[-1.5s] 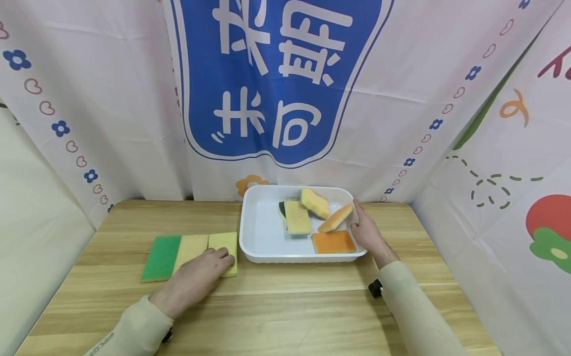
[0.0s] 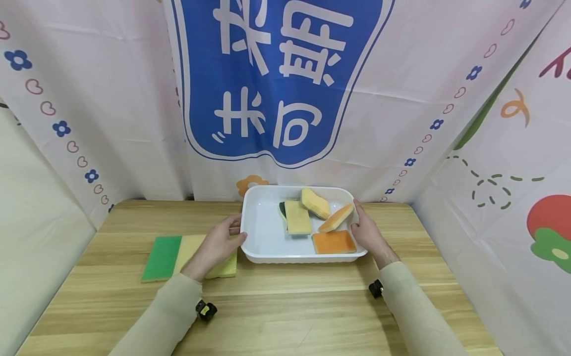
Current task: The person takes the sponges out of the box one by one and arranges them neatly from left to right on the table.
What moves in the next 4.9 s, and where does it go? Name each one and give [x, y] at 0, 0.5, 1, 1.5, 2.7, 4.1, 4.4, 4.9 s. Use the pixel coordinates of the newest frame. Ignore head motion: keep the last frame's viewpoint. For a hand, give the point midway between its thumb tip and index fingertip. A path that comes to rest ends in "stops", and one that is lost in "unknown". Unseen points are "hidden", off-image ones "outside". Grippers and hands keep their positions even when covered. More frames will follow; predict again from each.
orange and yellow sponge: [335, 219] [335, 219] [335, 219] [335, 220] [332, 217] [311, 227] [306, 235] [294, 248]
right hand: [346, 211] [347, 211] [340, 210] [326, 220] [328, 215] [306, 229] [301, 237] [291, 252]

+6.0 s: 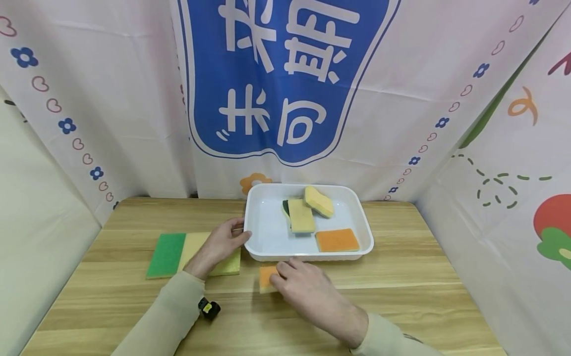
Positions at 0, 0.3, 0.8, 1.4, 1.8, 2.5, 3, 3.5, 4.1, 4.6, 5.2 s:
right hand: [272, 282] [269, 283] [265, 283] [263, 283] [267, 281] [277, 256] [280, 239] [286, 230] [285, 224] [288, 221] [292, 217]

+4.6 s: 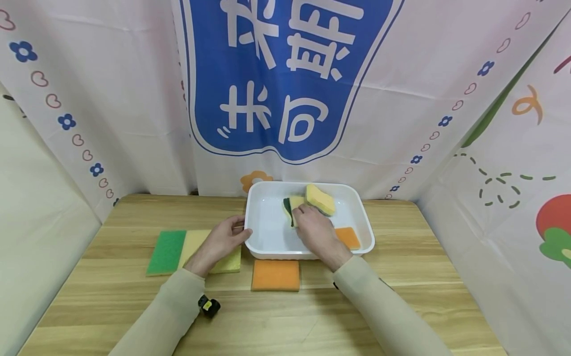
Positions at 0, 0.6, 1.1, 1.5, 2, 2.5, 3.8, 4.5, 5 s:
blue and yellow sponge: [302, 211] [304, 209] [307, 211] [308, 212] [311, 217] [319, 226] [324, 258] [327, 272] [326, 276]
right hand: [289, 220] [293, 215] [299, 211] [306, 211] [314, 214] [325, 223] [331, 248] [331, 260] [330, 264]

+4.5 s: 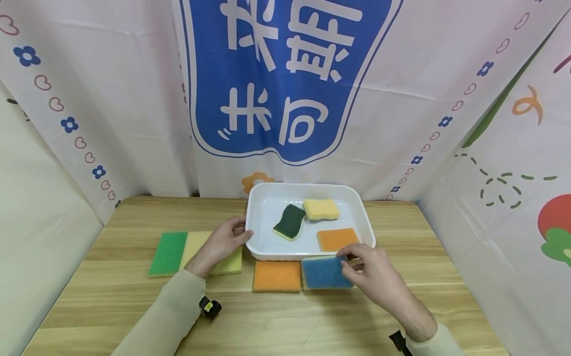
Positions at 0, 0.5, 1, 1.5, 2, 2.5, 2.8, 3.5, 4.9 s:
right hand: [331, 261] [331, 264] [334, 266] [332, 265] [325, 273] [315, 284] [314, 279] [321, 241] [326, 242]

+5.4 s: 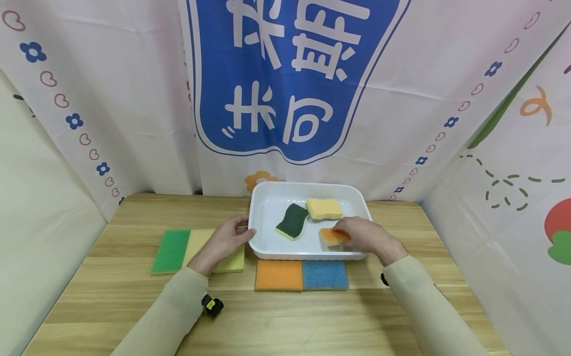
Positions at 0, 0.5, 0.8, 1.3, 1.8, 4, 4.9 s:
orange and yellow sponge: [339, 236] [339, 232] [339, 231] [342, 231] [351, 236] [367, 269] [368, 274]
right hand: [328, 240] [327, 233] [328, 231] [333, 232] [343, 238] [356, 270] [357, 278]

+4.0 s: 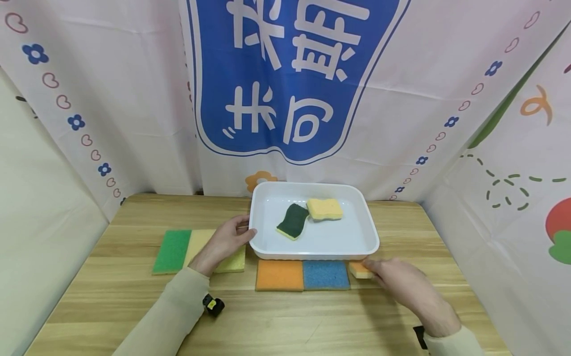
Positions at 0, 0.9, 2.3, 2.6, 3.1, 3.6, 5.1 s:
orange and yellow sponge: [368, 269] [369, 274] [369, 275] [358, 278] stops
right hand: [357, 270] [357, 278] [353, 275] [346, 272] [330, 252] [317, 236] [307, 213]

